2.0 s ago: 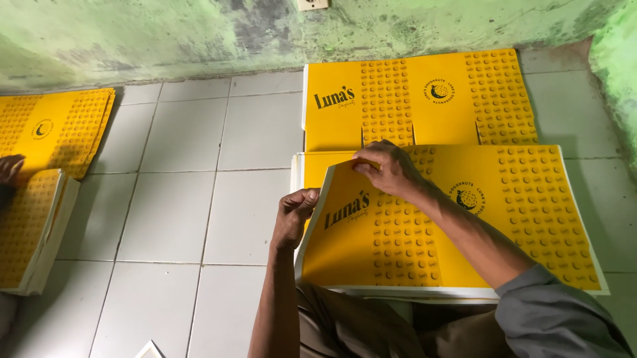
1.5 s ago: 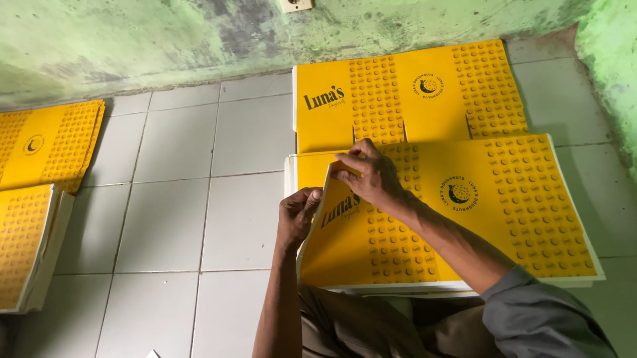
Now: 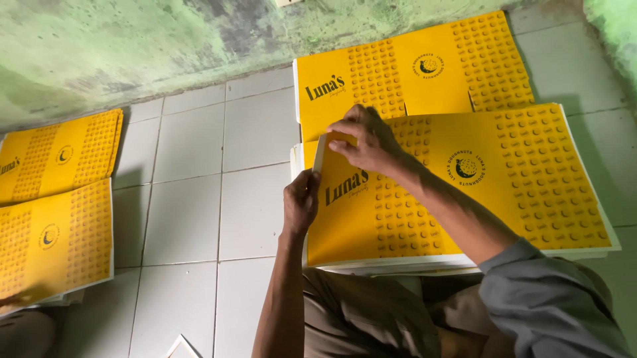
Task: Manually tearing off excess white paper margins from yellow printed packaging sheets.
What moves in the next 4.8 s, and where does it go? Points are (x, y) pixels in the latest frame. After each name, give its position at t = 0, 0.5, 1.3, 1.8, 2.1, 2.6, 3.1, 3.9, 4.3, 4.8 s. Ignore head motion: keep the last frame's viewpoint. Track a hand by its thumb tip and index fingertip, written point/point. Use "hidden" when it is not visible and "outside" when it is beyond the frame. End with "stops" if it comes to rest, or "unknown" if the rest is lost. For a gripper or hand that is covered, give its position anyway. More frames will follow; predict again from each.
yellow printed packaging sheet: (443, 187) (456, 199) (438, 190) (432, 182) (427, 179) (425, 176) (428, 185) (427, 202) (426, 203) (429, 196)
white paper margin strip: hidden hidden (416, 257) (414, 249) (409, 249) (409, 246) (408, 254) (420, 269) (419, 271) (425, 267)
left hand: (323, 174)/(330, 180) (323, 172)/(335, 190) (303, 201)/(311, 207) (297, 203)/(306, 209) (301, 220)/(296, 237) (301, 238)/(297, 250) (313, 240)/(308, 242) (308, 299)/(299, 264) (328, 242)/(328, 255) (350, 242)/(331, 246)
right hand: (334, 141)/(334, 133) (344, 164)/(356, 176) (335, 138)/(345, 145) (335, 128)/(344, 134) (328, 117)/(340, 124) (337, 98)/(346, 105) (353, 224)/(363, 231) (347, 265)/(340, 276) (344, 266)/(339, 279) (365, 266)/(361, 277)

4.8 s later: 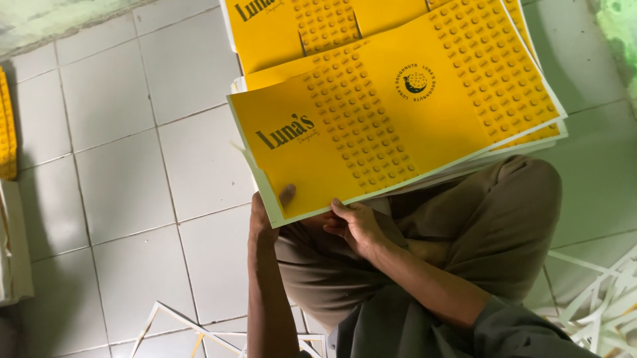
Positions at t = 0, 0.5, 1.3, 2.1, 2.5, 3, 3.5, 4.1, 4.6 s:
yellow printed packaging sheet: (390, 111) (391, 110) (390, 112) (380, 120) (382, 123) (384, 122) (378, 127) (378, 122) (377, 120)
white paper margin strip: (393, 188) (394, 187) (392, 190) (383, 192) (383, 187) (384, 192) stops
left hand: (312, 175)/(294, 185) (300, 174)/(291, 183) (281, 182)/(280, 187) (243, 169)/(256, 169) (374, 197)/(369, 179) (379, 161)/(373, 162) (377, 173)/(366, 172) (375, 160)/(370, 166) (366, 158)/(363, 164)
right hand: (332, 199)/(330, 210) (358, 189)/(350, 201) (370, 196)/(371, 204) (377, 191)/(375, 202) (371, 188)/(367, 198) (393, 180)/(391, 191) (386, 185)/(384, 198) (381, 170)/(379, 172) (380, 177)/(386, 182)

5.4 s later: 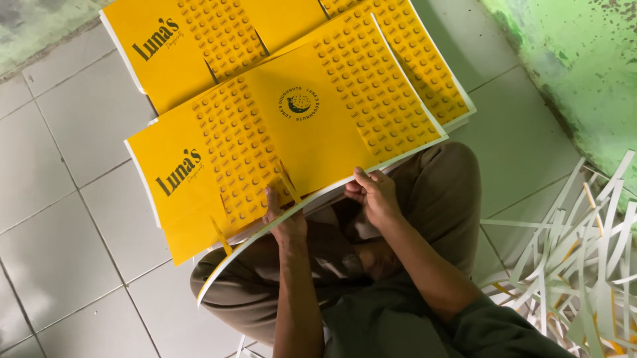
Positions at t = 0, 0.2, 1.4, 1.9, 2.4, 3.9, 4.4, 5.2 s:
yellow printed packaging sheet: (281, 135) (276, 135) (283, 138) (275, 142) (273, 141) (269, 118) (269, 118) (281, 124)
white paper margin strip: (309, 200) (304, 203) (313, 204) (308, 207) (314, 208) (330, 178) (326, 176) (342, 172)
left hand: (268, 189)/(272, 184) (287, 185)/(290, 181) (360, 140)/(361, 152) (357, 161)/(350, 166) (374, 151)/(363, 148) (338, 20)/(331, 18) (350, 11)/(343, 8) (335, 21)/(326, 21)
right hand: (353, 169)/(357, 178) (349, 169)/(356, 175) (360, 170)/(364, 177) (401, 143)/(401, 154) (418, 142)/(420, 156) (353, 16)/(355, 25) (351, 5)/(352, 14) (391, 32)/(388, 38)

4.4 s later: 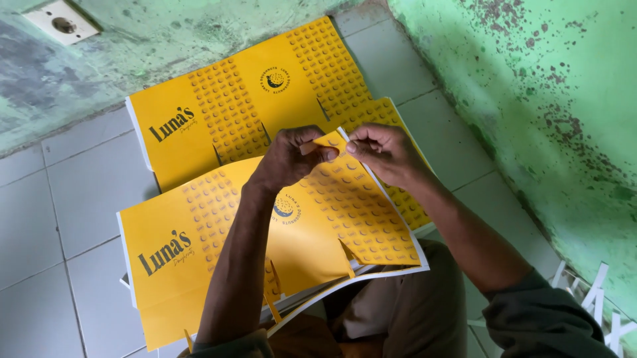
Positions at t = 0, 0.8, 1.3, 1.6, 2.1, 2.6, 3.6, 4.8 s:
yellow printed packaging sheet: (269, 237) (280, 233) (281, 236) (280, 232) (290, 229) (298, 223) (305, 202) (304, 248)
white paper margin strip: (318, 297) (334, 287) (350, 296) (352, 289) (373, 299) (377, 285) (390, 267) outside
left hand: (347, 154)/(341, 150) (335, 145)/(327, 144) (334, 134)/(327, 135) (334, 132)/(326, 133) (346, 126)/(336, 128) (355, 125)/(345, 125) (389, 112)/(361, 72) outside
right hand: (348, 147)/(349, 153) (382, 163)/(380, 167) (398, 181)/(396, 185) (407, 201)/(408, 204) (416, 204)/(413, 208) (418, 214)/(417, 211) (476, 219)/(474, 221) outside

